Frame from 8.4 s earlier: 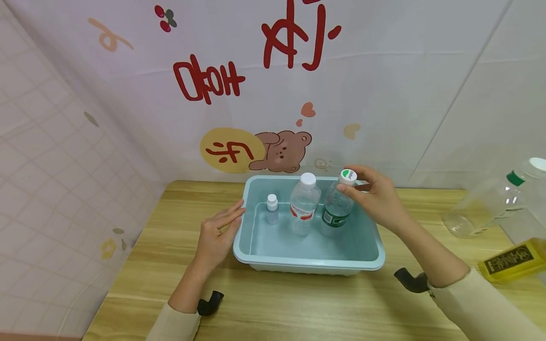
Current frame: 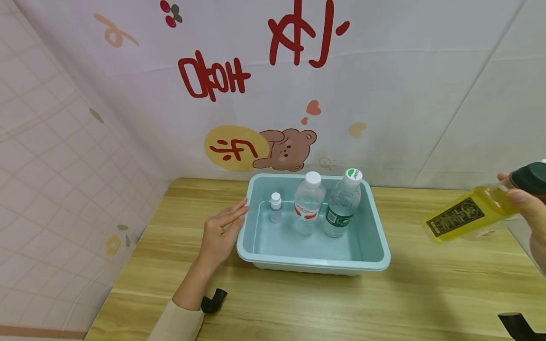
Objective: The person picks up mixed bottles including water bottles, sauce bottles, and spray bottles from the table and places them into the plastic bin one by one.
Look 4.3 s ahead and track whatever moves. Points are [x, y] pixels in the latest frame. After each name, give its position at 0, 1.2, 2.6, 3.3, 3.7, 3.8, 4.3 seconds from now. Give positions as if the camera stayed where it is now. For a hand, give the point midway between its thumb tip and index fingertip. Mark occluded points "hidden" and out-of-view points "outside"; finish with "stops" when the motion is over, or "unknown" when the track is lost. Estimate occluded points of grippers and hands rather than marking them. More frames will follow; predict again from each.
yellow bottle with dark cap: [478, 208] [422, 203] [313, 215] [288, 221] [280, 222] stops
right hand: [513, 176] [447, 181] [318, 198] [282, 208] [274, 209] stops

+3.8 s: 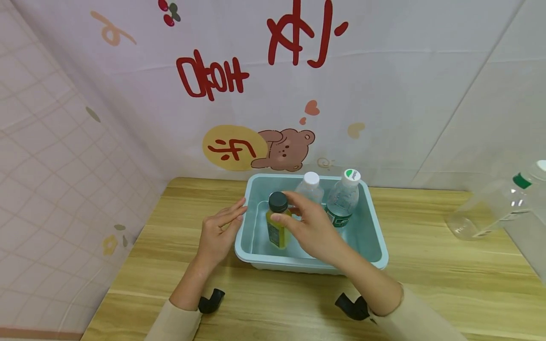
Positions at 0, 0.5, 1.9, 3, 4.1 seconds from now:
right hand: [271, 210] [269, 211] [273, 213] [283, 201] [369, 196]

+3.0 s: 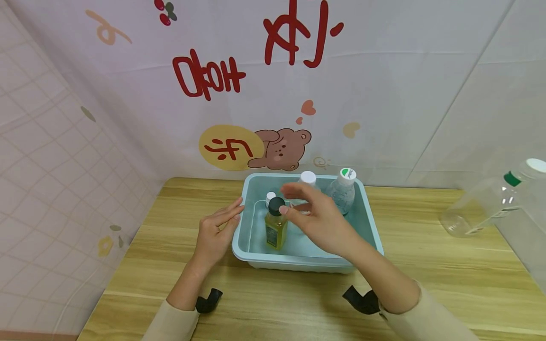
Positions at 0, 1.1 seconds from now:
right hand: [281, 200] [365, 195]

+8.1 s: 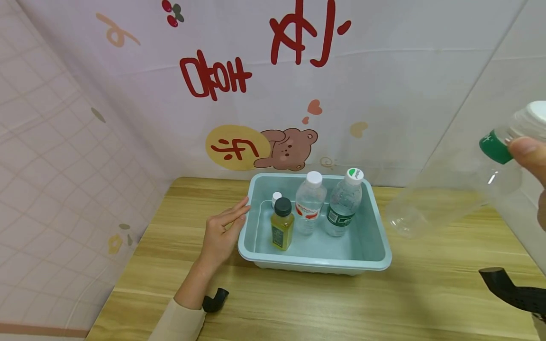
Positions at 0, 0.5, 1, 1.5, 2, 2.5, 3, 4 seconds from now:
large clear bottle with white cap and green neck band: hidden hidden [391, 191] [364, 201] [348, 208] [342, 215] [337, 222] [332, 228]

